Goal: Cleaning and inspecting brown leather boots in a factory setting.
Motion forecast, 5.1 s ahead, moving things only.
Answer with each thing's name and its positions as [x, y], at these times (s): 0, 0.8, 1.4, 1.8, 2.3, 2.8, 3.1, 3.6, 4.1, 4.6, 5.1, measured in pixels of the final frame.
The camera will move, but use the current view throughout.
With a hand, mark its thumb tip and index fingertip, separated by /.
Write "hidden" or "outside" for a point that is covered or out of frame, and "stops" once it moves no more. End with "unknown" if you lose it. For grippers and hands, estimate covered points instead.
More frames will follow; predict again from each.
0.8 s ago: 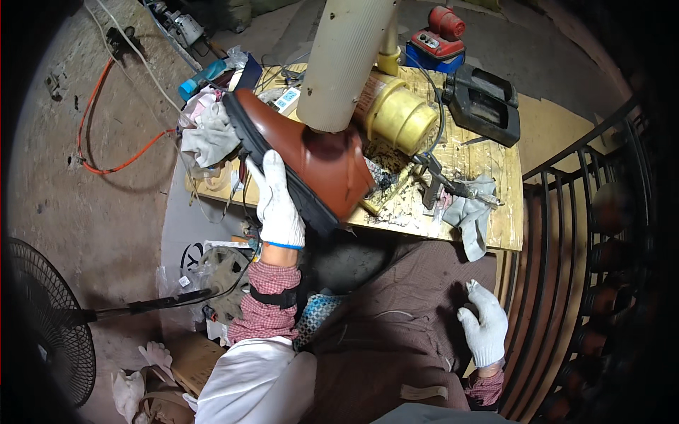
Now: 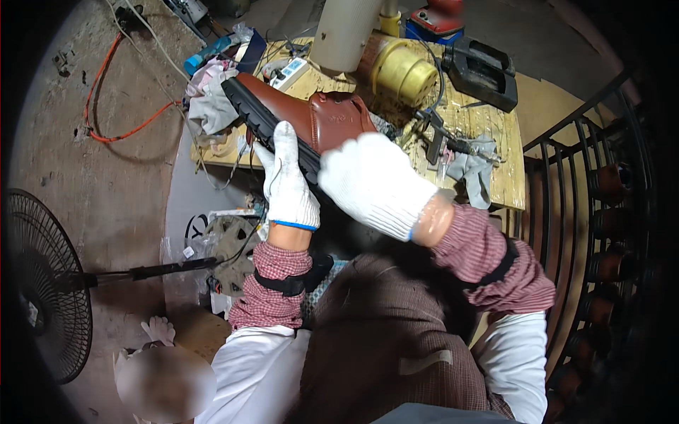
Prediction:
brown leather boot: [310, 125] [606, 146] stops
brown leather boot: hidden hidden hidden [351, 199] [318, 144] [344, 145] [320, 124] [306, 89] [307, 112] [318, 116] [568, 201]
left hand: [278, 128]/[274, 124] [471, 198]/[469, 190] [459, 213]/[466, 196] [322, 201]/[355, 197] [306, 126]/[335, 115] [294, 129]/[321, 123] [279, 112]/[285, 108] [276, 62]/[265, 71] [279, 97]/[250, 114] [279, 101]/[262, 118] [432, 181]/[443, 159]
right hand: [354, 193]/[350, 182] [597, 151]/[603, 160] [630, 179]/[637, 194] [435, 308]/[438, 270] [450, 283]/[459, 255] [448, 265]/[456, 232] [469, 262]/[474, 236] [428, 209]/[428, 176] [419, 255]/[421, 255] [419, 225]/[429, 182] [555, 299]/[578, 278]

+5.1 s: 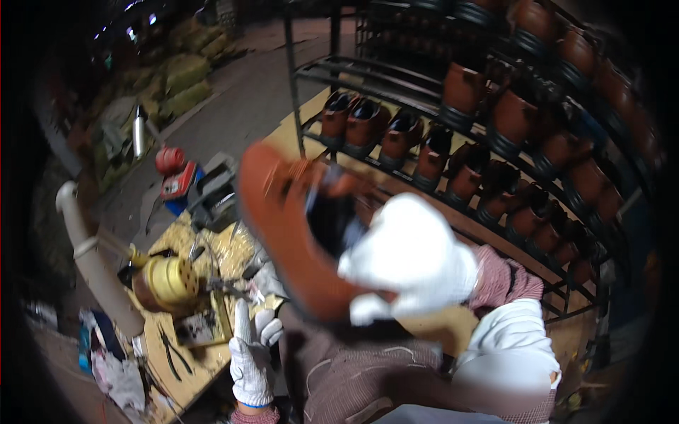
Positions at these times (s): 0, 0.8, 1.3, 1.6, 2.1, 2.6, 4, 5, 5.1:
brown leather boot: [308, 233] hidden hidden hidden hidden hidden hidden [426, 70] [426, 70]
brown leather boot: [463, 94] [403, 195] [190, 371] [175, 366] [175, 352] [130, 354] [250, 364] [487, 98] [487, 98]
left hand: [228, 340]/[239, 303] [278, 344]/[303, 314] [192, 375]/[194, 353] [175, 362]/[182, 336] [167, 365]/[176, 345] [140, 359]/[136, 375] [237, 367]/[250, 348] [252, 336]/[272, 305] [257, 336]/[277, 304]
right hand: [356, 310]/[355, 276] [369, 260]/[389, 251] [316, 353]/[292, 329] [341, 348]/[321, 330] [330, 340]/[309, 324] [346, 318]/[328, 303] [345, 371]/[321, 356] [517, 111]/[527, 110] [512, 116]/[523, 119]

